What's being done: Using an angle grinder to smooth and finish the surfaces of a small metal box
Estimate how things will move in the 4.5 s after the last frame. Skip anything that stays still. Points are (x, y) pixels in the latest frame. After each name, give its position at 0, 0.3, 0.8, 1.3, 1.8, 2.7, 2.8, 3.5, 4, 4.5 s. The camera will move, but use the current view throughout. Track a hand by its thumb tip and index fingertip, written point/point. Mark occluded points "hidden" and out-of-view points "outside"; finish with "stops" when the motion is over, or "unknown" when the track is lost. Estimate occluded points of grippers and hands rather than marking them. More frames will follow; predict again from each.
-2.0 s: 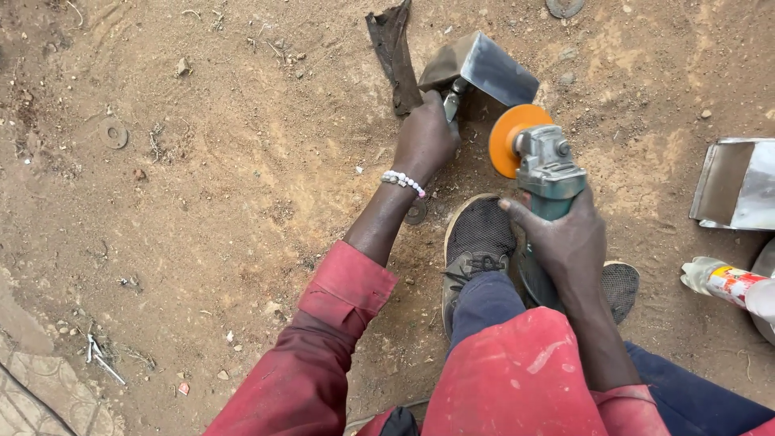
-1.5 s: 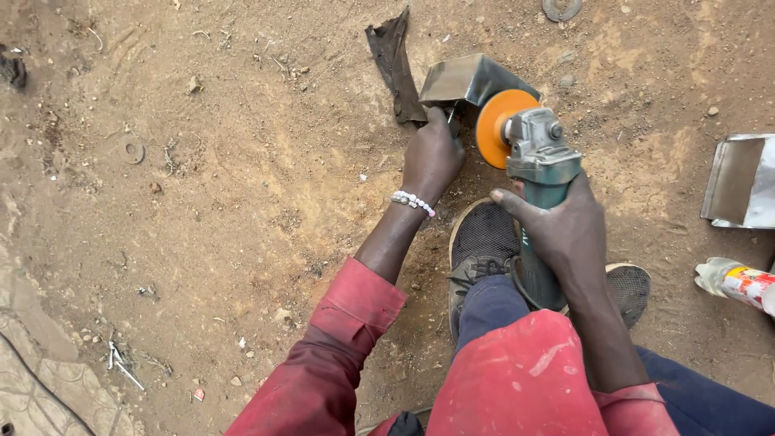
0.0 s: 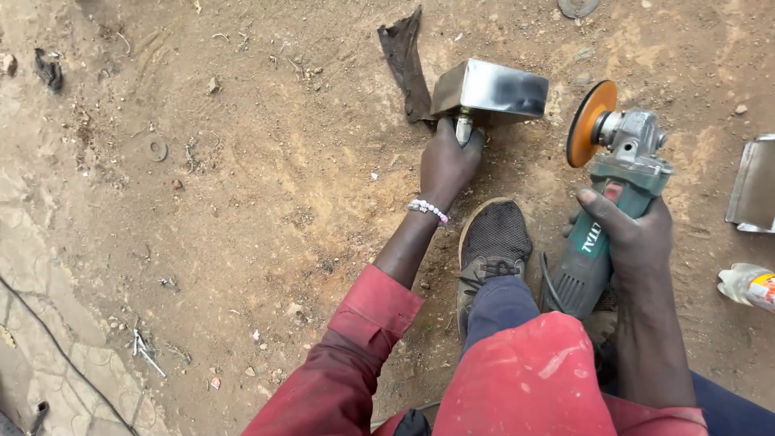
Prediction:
green angle grinder with orange disc: (620, 196) (585, 202) (545, 206) (563, 171) (556, 171) (478, 169) (506, 166) (525, 182) (491, 195) (531, 161)
shiny metal box with square tube stem: (487, 93) (478, 113) (479, 113) (477, 114) (475, 113) (494, 109) (487, 110) (487, 110) (486, 111) (458, 115)
left hand: (478, 133)/(461, 136) (475, 150)/(466, 147) (486, 143)/(465, 144) (478, 147)/(463, 144) (480, 145)/(465, 140) (480, 147)/(468, 143) (483, 147)/(473, 143) (493, 149)/(475, 147) (479, 153)/(474, 150) (489, 144)/(471, 138)
right hand: (581, 192)/(596, 184) (545, 213)/(566, 191) (496, 213)/(547, 208) (520, 180)/(587, 167) (508, 184)/(573, 169) (441, 187)/(495, 168) (458, 181)/(521, 161) (469, 194)/(538, 174) (453, 208)/(508, 186) (476, 174)/(540, 153)

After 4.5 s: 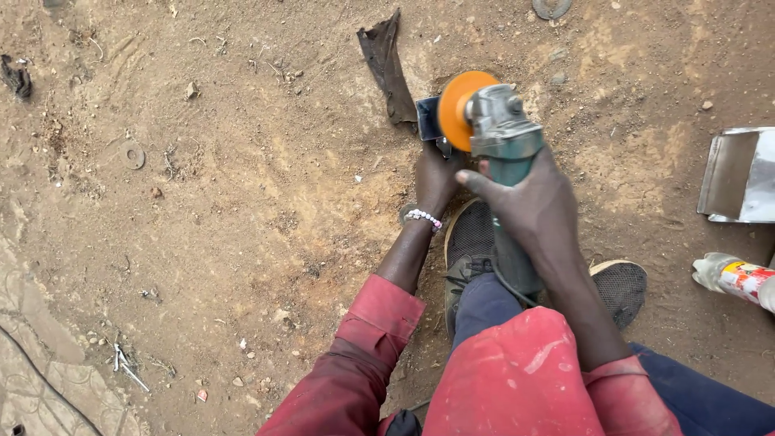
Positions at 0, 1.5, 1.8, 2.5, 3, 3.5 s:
green angle grinder with orange disc: (509, 161) (619, 194) (614, 196) (612, 196) (584, 204) (556, 215)
shiny metal box with square tube stem: (438, 117) (466, 80) (468, 58) (471, 37) stops
left hand: (470, 145)/(452, 140) (454, 107)/(455, 118) (448, 74)/(447, 85) (547, 203)/(545, 206) (584, 245)/(570, 187) (564, 255)/(560, 199)
right hand: (456, 175)/(517, 153) (588, 186)/(596, 179) (585, 188)/(592, 187) (587, 188)/(597, 179) (554, 193)/(575, 186) (768, 154)/(758, 170)

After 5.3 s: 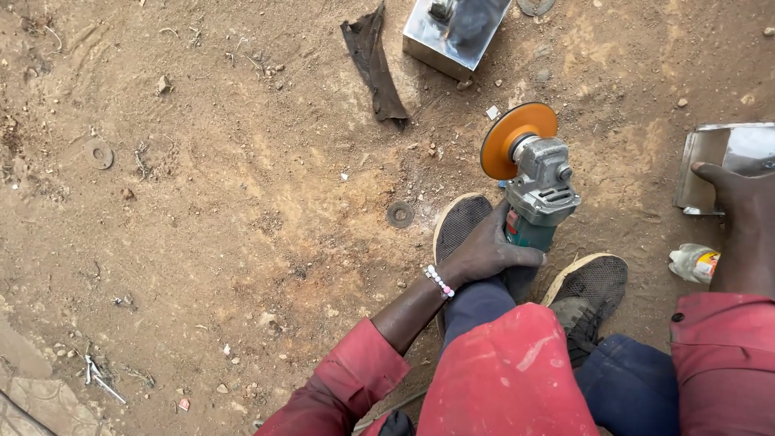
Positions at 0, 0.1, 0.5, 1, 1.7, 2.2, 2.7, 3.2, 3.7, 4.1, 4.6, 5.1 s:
green angle grinder with orange disc: (534, 218) (532, 218) (518, 219) (516, 215) (517, 213) (513, 207) (511, 211) (502, 205) (497, 200) (494, 202) (493, 196) (496, 195)
folded sheet-metal box cover: hidden (728, 163) (667, 152) (623, 163) (600, 160) (592, 158) stops
plastic bottle with red and yellow label: (708, 266) (708, 266) (708, 266) (708, 266) (708, 266) (708, 266) (708, 266) outside (680, 296) (701, 281) (689, 263) (674, 274)
left hand: (545, 259)/(539, 202) (546, 257)/(540, 200) (533, 255)/(527, 199) (532, 251)/(521, 195) (534, 249)/(523, 199) (531, 248)/(518, 201) (535, 246)/(530, 216) (522, 239)/(521, 218) (519, 235)/(514, 208) (511, 236)/(503, 207) (521, 228)/(513, 200) (519, 228)/(514, 199)

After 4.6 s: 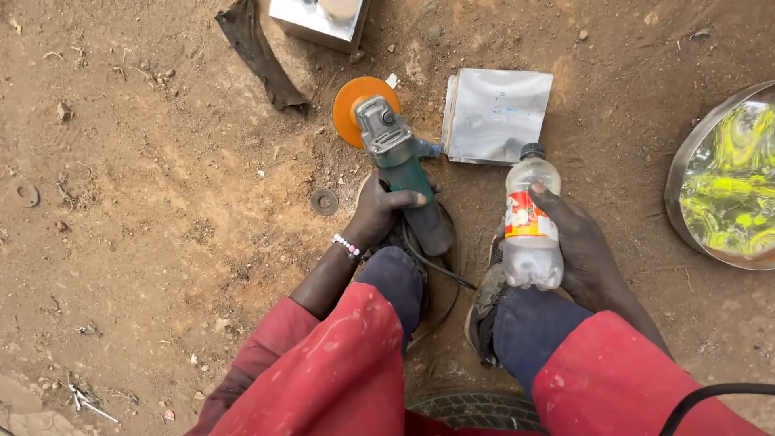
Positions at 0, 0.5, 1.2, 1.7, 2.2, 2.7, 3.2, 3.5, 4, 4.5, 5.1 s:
green angle grinder with orange disc: (402, 172) (404, 171) (406, 169) (406, 168) (400, 164) (399, 166) (390, 165) (393, 166) (389, 162) stops
plastic bottle with red and yellow label: (533, 219) (536, 228) (548, 240) (559, 225) (657, 188) (651, 180) stops
small blue polishing compound block: (429, 149) (429, 149) (429, 149) (429, 149) (429, 149) (429, 149) (429, 149) (412, 138) (469, 117) (482, 88) (471, 131)
left hand: (433, 201)/(426, 172) (430, 202)/(426, 172) (434, 201)/(432, 172) (433, 200)/(432, 172) (421, 192)/(422, 157) (419, 192)/(421, 156) (418, 191)/(408, 155) (422, 189)/(412, 152) (410, 187)/(409, 164) (409, 189)/(416, 170) (411, 185)/(407, 158)
right hand: (530, 191)/(512, 205) (535, 198)/(515, 213) (540, 210)/(521, 225) (549, 208)/(545, 204) (627, 195)/(673, 177) (550, 224)/(564, 229) (430, 145)/(425, 134) (420, 148)/(427, 133) (471, 131)/(482, 111) (484, 103)/(484, 92) (462, 150)/(468, 136)

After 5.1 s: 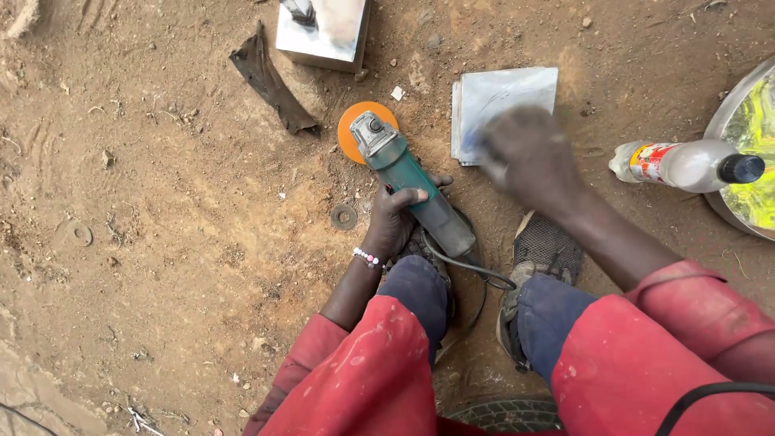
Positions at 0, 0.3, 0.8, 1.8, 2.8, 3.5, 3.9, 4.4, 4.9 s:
small blue polishing compound block: (482, 137) (499, 145) (559, 101) (483, 83) (462, 132) (539, 118) (551, 85) (544, 83) (525, 149)
left hand: (428, 195)/(422, 168) (428, 195)/(421, 167) (427, 195)/(429, 177) (426, 194)/(423, 174) (427, 195)/(439, 180) (432, 195)/(428, 171) (428, 191)/(430, 174) (428, 192)/(424, 168) (430, 192)/(424, 167)
right hand: (477, 155)/(482, 141) (492, 157)/(503, 145) (548, 111)/(573, 103) (482, 97)/(479, 83) (463, 143)/(460, 135) (535, 129)/(547, 117) (540, 96)/(552, 90) (534, 103)/(547, 84) (509, 157)/(523, 141)

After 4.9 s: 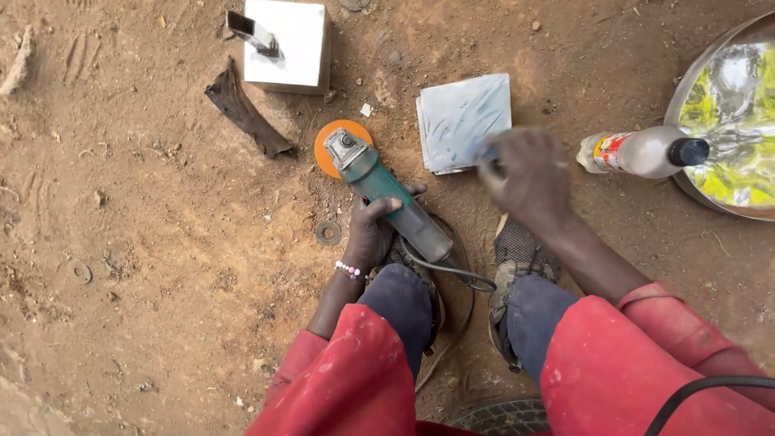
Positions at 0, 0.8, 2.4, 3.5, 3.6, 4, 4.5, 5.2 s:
green angle grinder with orange disc: (377, 184) (377, 185) (377, 182) (382, 186) (383, 188) (447, 183) (540, 183) (546, 199)
small blue polishing compound block: (487, 154) (500, 148) (436, 162) hidden hidden hidden hidden hidden
left hand: (403, 205)/(396, 180) (403, 204)/(396, 180) (402, 203)/(397, 179) (410, 204)/(401, 180) (416, 206)/(405, 184) (473, 228)/(451, 181) (411, 161)/(418, 154) (417, 107)/(428, 117)
right hand: (477, 162)/(488, 146) (493, 157)/(505, 144) (445, 167)/(452, 153) unknown

